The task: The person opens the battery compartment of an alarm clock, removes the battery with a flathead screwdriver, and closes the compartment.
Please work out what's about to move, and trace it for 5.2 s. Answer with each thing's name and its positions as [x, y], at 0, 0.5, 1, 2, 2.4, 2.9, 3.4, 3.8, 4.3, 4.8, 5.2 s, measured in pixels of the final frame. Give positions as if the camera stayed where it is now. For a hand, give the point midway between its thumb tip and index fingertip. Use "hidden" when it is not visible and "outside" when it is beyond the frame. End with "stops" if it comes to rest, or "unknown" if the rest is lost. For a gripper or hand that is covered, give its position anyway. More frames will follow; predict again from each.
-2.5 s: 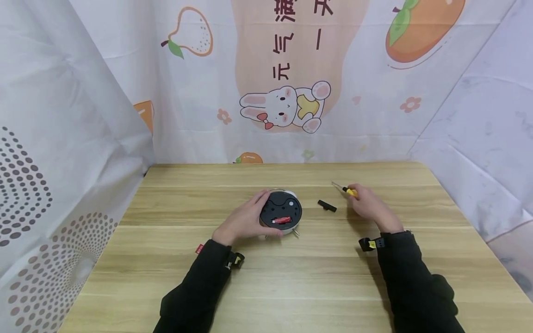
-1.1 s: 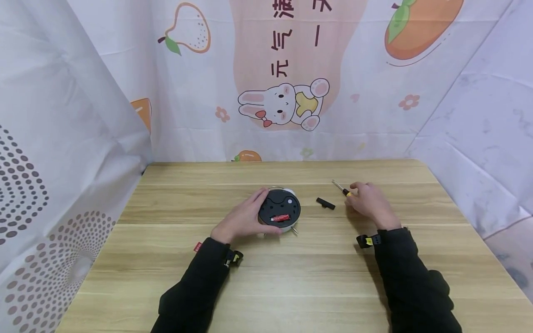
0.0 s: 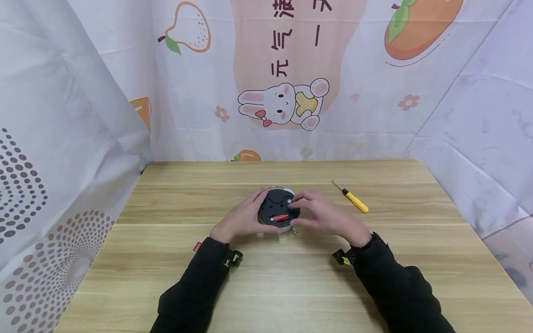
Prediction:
red AA battery: [280, 217] [280, 217] [280, 217] [280, 219] [285, 213] [312, 191] [328, 196] stops
right hand: [295, 217] [292, 220] [292, 220] [290, 224] [295, 218] [321, 197] [337, 201] [338, 203] [338, 204] [338, 204] [336, 200]

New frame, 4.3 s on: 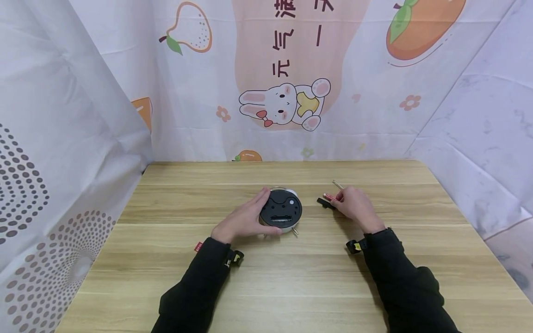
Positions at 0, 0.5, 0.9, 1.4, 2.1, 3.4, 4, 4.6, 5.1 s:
black battery cover: [326, 203] [326, 203] [326, 203] [326, 203] [325, 202] [309, 201] [281, 210] [281, 213] [281, 217]
left hand: [280, 211] [280, 211] [280, 211] [280, 211] [280, 211] [281, 211] [286, 212] [283, 218] [281, 222]
right hand: [340, 205] [340, 204] [338, 200] [331, 200] [327, 207] [310, 203] [293, 209] [292, 214] [294, 221]

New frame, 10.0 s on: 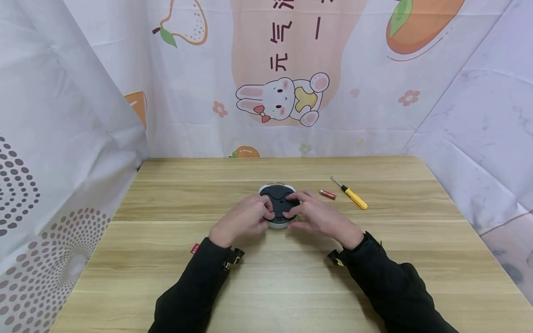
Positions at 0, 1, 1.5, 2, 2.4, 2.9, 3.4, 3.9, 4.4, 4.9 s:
black battery cover: [279, 217] [280, 216] [279, 214] [278, 215] [278, 215] [272, 209] hidden hidden hidden hidden
left hand: [275, 222] [281, 210] [277, 209] [275, 210] [274, 209] [279, 210] [283, 215] [280, 206] [276, 206] [275, 206]
right hand: [292, 224] [294, 205] [296, 209] [297, 212] [296, 210] [293, 201] [293, 199] [292, 202] [291, 211] [292, 212]

